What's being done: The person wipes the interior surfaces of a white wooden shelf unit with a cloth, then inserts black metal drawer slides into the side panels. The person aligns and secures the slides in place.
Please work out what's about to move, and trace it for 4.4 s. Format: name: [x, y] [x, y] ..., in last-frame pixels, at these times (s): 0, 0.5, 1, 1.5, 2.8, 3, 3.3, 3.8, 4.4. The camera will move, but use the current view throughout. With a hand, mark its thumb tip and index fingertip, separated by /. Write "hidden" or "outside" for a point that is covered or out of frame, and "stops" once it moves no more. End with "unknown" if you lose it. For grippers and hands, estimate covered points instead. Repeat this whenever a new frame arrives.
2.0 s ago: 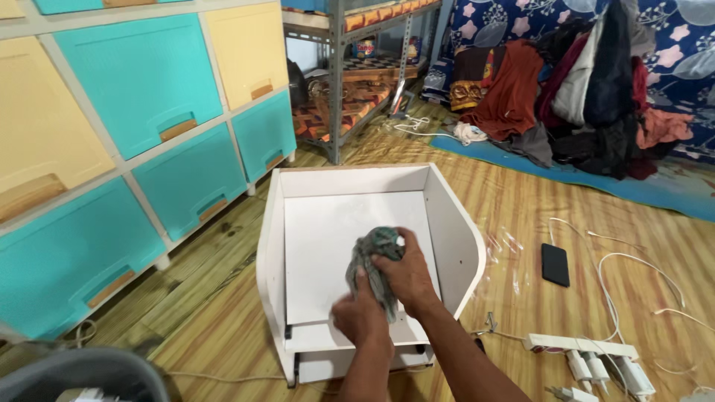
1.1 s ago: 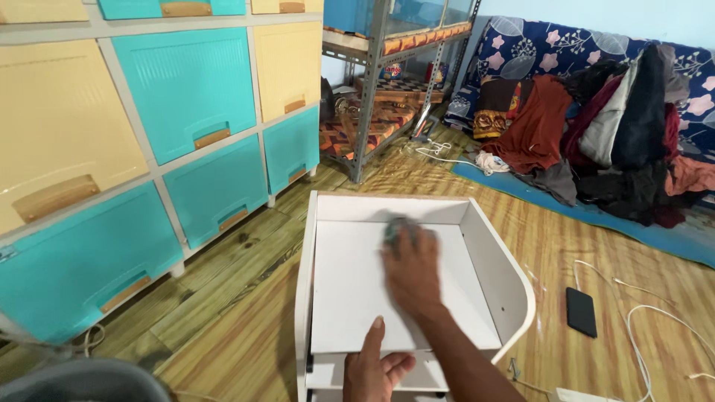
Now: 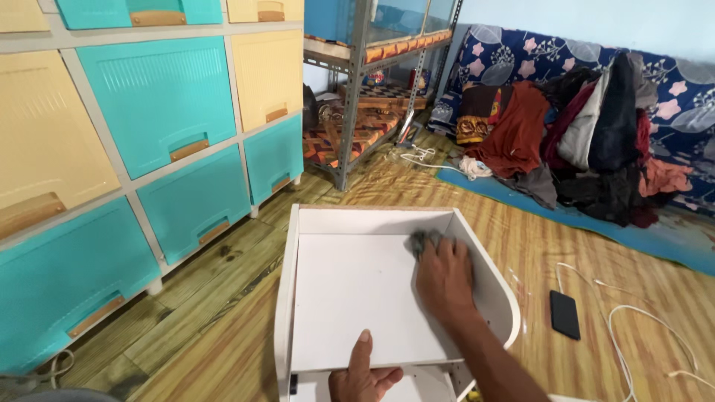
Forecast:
grey-green cloth: [427, 243] [323, 259] [319, 297] [290, 309] [356, 284] [348, 308] [353, 312] [361, 330] [369, 364]
left hand: [366, 332]/[377, 335] [366, 336]/[379, 339] [369, 346]/[377, 344] [360, 338]/[371, 336] [364, 350]/[353, 331] [350, 355]/[346, 339] [333, 371]/[327, 341] [305, 349]/[300, 301] [308, 350]/[298, 306]
right hand: [427, 263]/[429, 252] [329, 278]/[314, 265] [320, 275]/[311, 264] [289, 299]/[280, 279] [361, 277]/[358, 261] [361, 377]/[343, 318] [382, 364]/[345, 325] [392, 361]/[360, 342] outside/[356, 396]

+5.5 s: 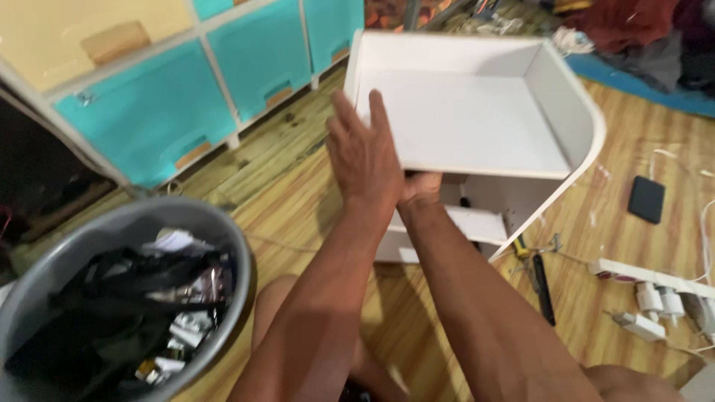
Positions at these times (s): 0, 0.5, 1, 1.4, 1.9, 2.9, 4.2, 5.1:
grey-green cloth: hidden hidden [485, 173] [483, 171] [488, 148] [454, 70] hidden [500, 63]
white wooden shelf unit: [458, 151] [465, 152] [450, 141] [450, 137] [454, 130] [447, 92] [450, 97] [441, 101]
left hand: [390, 167]/[367, 96] [382, 157]/[366, 96] [369, 148]/[357, 102] [375, 133]/[346, 88] [384, 98]/[357, 56] [425, 49]/[370, 31] stops
right hand: [436, 133]/[404, 118] [505, 125]/[480, 112] [528, 120]/[509, 111] [519, 123]/[496, 120] [517, 103]/[493, 108] [484, 36]/[470, 30] [363, 60]/[362, 76] [495, 77]/[498, 70]

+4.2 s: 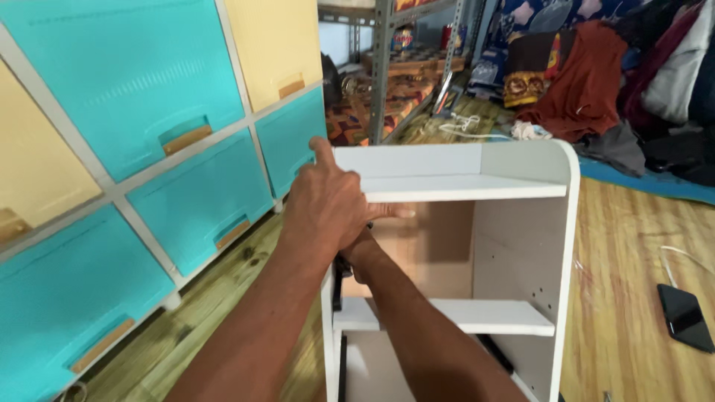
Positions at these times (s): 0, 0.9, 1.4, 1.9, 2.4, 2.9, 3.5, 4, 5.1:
grey-green cloth: hidden [492, 210] [490, 228] [469, 225] [386, 247] [461, 237] [376, 283] [463, 286] [430, 250]
left hand: [406, 216]/[330, 193] [401, 216]/[329, 195] [397, 213]/[327, 192] [400, 217]/[336, 195] [366, 212]/[341, 189] [374, 208]/[337, 192] [369, 214]/[333, 196] [374, 219]/[331, 203] [366, 235]/[334, 213]
right hand: [322, 220]/[324, 236] [491, 227]/[491, 218] [485, 251]/[488, 227] [479, 233]/[489, 225] [400, 237]/[398, 216] [466, 268]/[461, 237] [396, 302]/[376, 280] [485, 321]/[460, 290] [449, 233]/[457, 230]

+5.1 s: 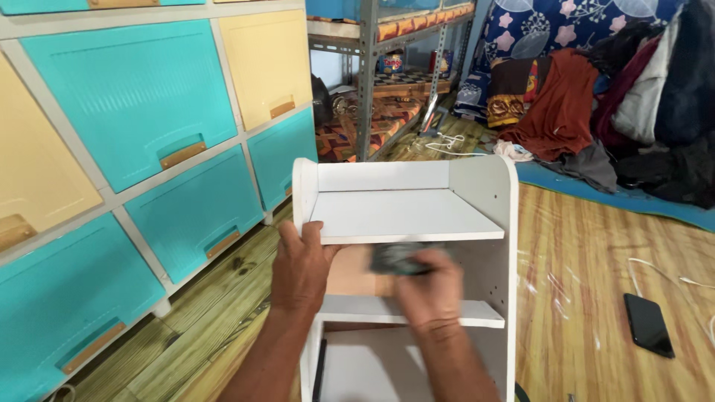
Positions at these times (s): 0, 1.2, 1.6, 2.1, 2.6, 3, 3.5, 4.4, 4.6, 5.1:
grey-green cloth: [400, 259] [366, 289] [427, 284] [428, 298] [337, 329] [320, 335] [321, 296] [366, 305] [395, 373] [359, 392]
white wooden shelf unit: [408, 288] [420, 306] [413, 305] [416, 312] [417, 319] [419, 316] [420, 305] [418, 313] [414, 316] [420, 301]
left hand: [342, 244]/[314, 224] [342, 284]/[306, 215] [336, 280]/[310, 240] [326, 285]/[306, 245] [329, 280]/[304, 246] [328, 279]/[307, 244] [334, 282]/[307, 241] [332, 286]/[309, 243] [331, 281]/[308, 245] [332, 270]/[311, 236]
right hand: [417, 244]/[424, 241] [378, 237]/[362, 231] [464, 242]/[454, 234] [444, 287]/[449, 264] [353, 337]/[355, 334] [325, 317]/[329, 285] [325, 264]/[323, 254] [396, 274]/[368, 267] [440, 330]/[406, 321] [390, 362]/[369, 347]

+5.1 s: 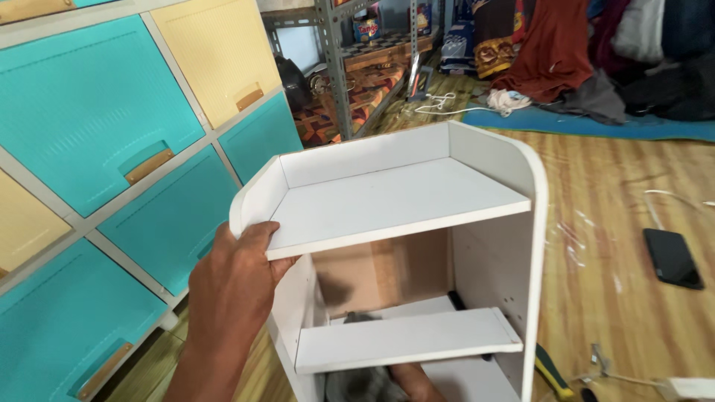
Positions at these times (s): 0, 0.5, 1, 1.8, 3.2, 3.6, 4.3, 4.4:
grey-green cloth: [360, 374] [319, 258] [318, 237] [320, 234] [325, 319] [327, 351] outside hidden
white wooden shelf unit: [400, 274] [398, 246] [394, 243] [391, 237] [395, 239] [393, 243] [387, 256] [386, 257]
left hand: [298, 256]/[270, 223] [302, 219]/[273, 197] [315, 190]/[279, 182] [312, 190]/[278, 182] [310, 202]/[278, 191] [307, 208]/[277, 196] [307, 209]/[273, 199] [307, 209]/[273, 200]
right hand: [388, 340]/[366, 327] [320, 257]/[328, 242] [313, 237]/[308, 219] [311, 236]/[312, 241] [325, 282]/[315, 283] [327, 315]/[316, 310] [383, 393]/[393, 392] [386, 390]/[396, 391]

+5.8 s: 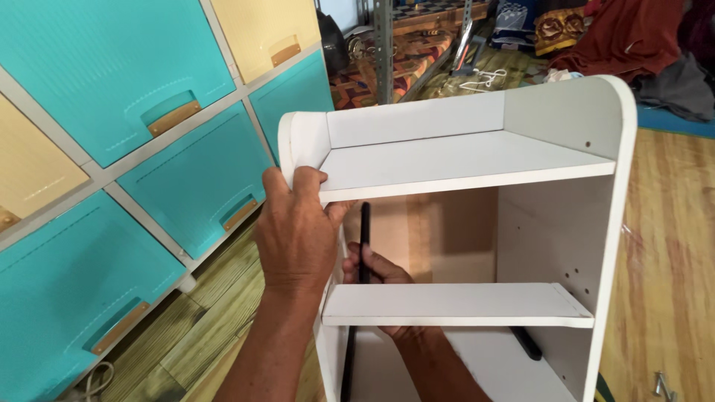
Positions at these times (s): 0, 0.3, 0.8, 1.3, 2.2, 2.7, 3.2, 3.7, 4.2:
black drawer slide: [364, 243] [357, 244] [355, 255] [350, 245] [346, 253] [357, 252] [375, 276] [370, 268] [373, 276]
left hand: [349, 200]/[317, 181] [351, 200]/[317, 183] [342, 207]/[317, 183] [351, 201]/[318, 186] [353, 208]/[323, 189] [350, 215]/[321, 192] [352, 213]/[319, 195] [350, 214]/[320, 195] [350, 219]/[319, 200]
right hand: [369, 246]/[355, 252] [361, 243]/[345, 247] [353, 244]/[349, 250] [352, 235]/[340, 239] [345, 246]/[343, 227] [347, 257]/[345, 260] [360, 278]/[354, 283] [349, 289]/[346, 265] [363, 277]/[354, 267]

